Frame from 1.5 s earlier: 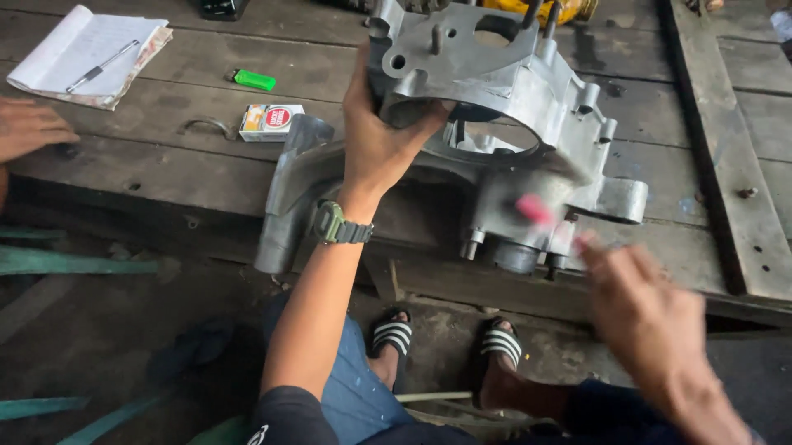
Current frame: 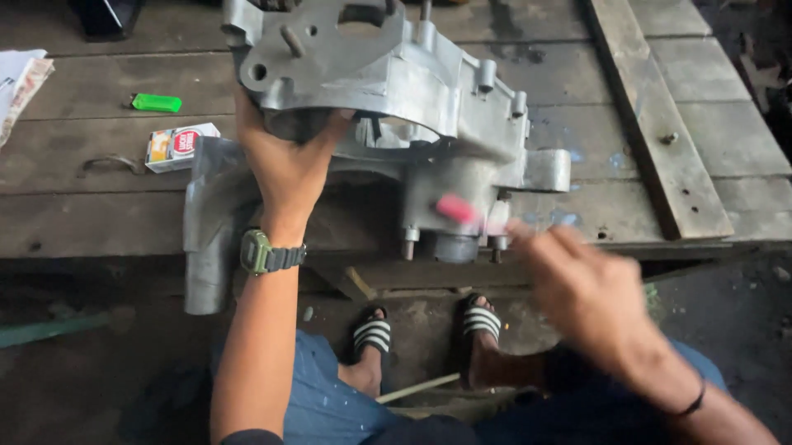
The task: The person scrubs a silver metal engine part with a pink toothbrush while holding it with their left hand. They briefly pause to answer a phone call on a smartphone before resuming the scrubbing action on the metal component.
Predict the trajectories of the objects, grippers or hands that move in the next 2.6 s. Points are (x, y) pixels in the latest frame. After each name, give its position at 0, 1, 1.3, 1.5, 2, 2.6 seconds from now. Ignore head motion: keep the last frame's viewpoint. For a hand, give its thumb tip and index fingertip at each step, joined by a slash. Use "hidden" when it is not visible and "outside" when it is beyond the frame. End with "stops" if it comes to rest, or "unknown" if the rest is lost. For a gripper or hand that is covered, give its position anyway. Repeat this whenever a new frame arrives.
pink toothbrush: (483, 220) (507, 200) (489, 215) (507, 192) (472, 218) (491, 197)
right hand: (551, 250)/(519, 223) (560, 251)/(530, 216) (535, 256)/(514, 226) (548, 234)/(529, 208) (536, 247)/(508, 218) (533, 241)/(518, 212)

